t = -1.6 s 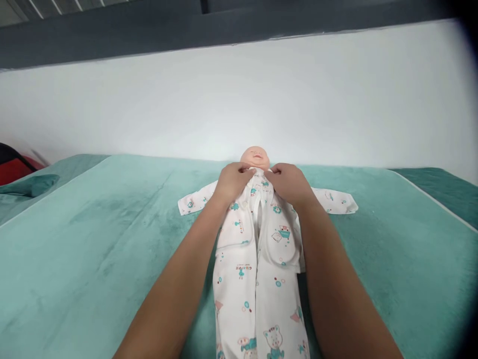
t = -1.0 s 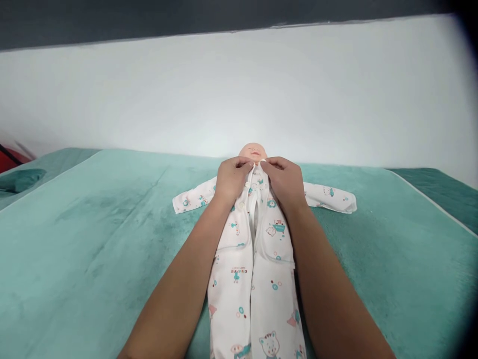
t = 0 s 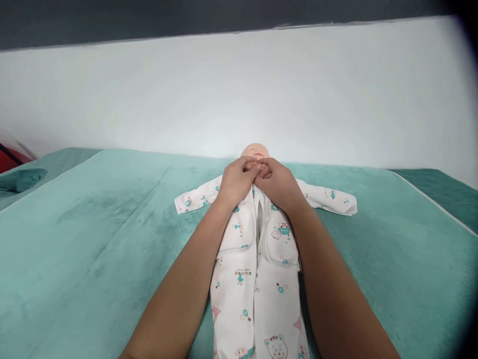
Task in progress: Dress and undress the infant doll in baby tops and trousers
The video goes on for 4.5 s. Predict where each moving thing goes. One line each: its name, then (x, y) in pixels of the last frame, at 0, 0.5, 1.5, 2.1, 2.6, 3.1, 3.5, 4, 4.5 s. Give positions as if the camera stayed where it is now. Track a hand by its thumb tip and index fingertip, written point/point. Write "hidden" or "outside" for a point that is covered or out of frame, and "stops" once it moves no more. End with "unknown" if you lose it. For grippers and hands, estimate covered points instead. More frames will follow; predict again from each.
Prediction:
white printed baby top: (258, 212) (257, 212) (259, 212) (257, 213) (256, 212) (257, 211) (259, 211) (245, 206) (258, 210)
left hand: (261, 166)/(261, 162) (256, 171)/(261, 167) (255, 174)/(262, 166) (257, 170)/(259, 164) (258, 170)/(258, 164) (256, 170)/(259, 166) (254, 170)/(256, 167) (244, 175)/(258, 173) (249, 185)/(255, 186)
right hand: (256, 174)/(255, 165) (264, 174)/(260, 168) (262, 172)/(262, 169) (264, 173)/(260, 168) (266, 171)/(261, 170) (265, 174)/(259, 170) (265, 172)/(260, 167) (270, 174)/(263, 171) (257, 198)/(267, 197)

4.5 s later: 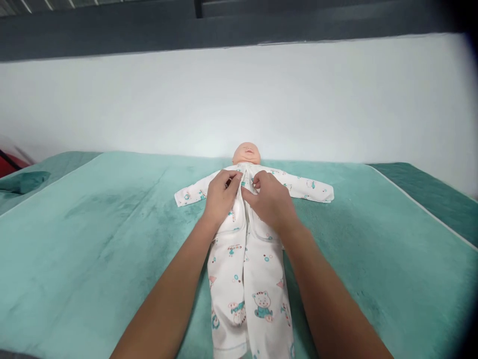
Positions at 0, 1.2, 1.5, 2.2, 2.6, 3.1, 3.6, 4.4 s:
left hand: (239, 176)/(244, 177) (247, 176)/(247, 180) (247, 176)/(247, 180) (247, 178)/(247, 176) (249, 182)/(247, 176) (245, 187)/(242, 179) (244, 189)/(238, 182) (240, 186)/(244, 182)
right hand: (246, 188)/(255, 186) (252, 176)/(253, 181) (252, 177)/(252, 181) (252, 183)/(250, 182) (248, 189)/(249, 183) (249, 191)/(250, 182) (246, 192)/(250, 183) (253, 180)/(255, 184)

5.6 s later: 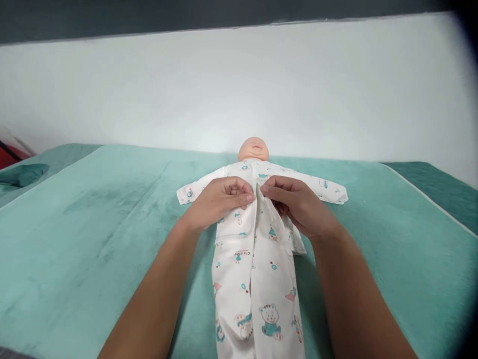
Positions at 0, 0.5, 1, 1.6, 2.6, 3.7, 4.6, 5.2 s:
left hand: (256, 196)/(253, 201) (257, 197)/(254, 201) (258, 200)/(252, 203) (258, 203)/(251, 200) (254, 207)/(257, 203) (255, 191)/(263, 188) (254, 179)/(260, 164) (227, 174)/(230, 167)
right hand: (261, 187)/(270, 202) (257, 193)/(263, 205) (256, 208)/(260, 207) (256, 213)/(262, 202) (262, 193)/(262, 197) (266, 236)/(271, 202) (276, 194)/(276, 178) (305, 188)/(309, 178)

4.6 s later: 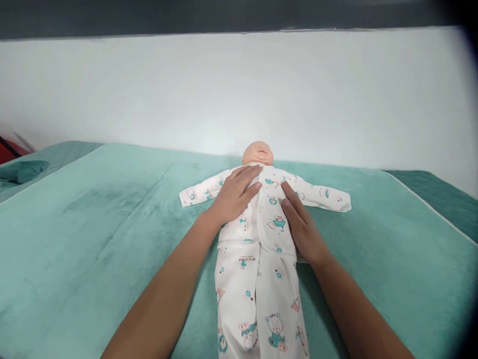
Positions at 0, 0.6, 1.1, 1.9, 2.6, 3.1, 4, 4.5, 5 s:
left hand: (260, 183)/(266, 169) (232, 178)/(235, 171) (211, 194)/(215, 179) (185, 192)/(187, 179) (198, 195)/(206, 172) (222, 193)/(228, 173) (216, 188)/(229, 178) (218, 294)/(231, 275) outside/(237, 356)
right hand: (283, 200)/(281, 183) (310, 194)/(313, 184) (340, 196)/(343, 197) (347, 201)/(349, 190) (306, 195)/(306, 182) (309, 194)/(311, 183) (299, 202)/(292, 188) (296, 308)/(291, 270) outside

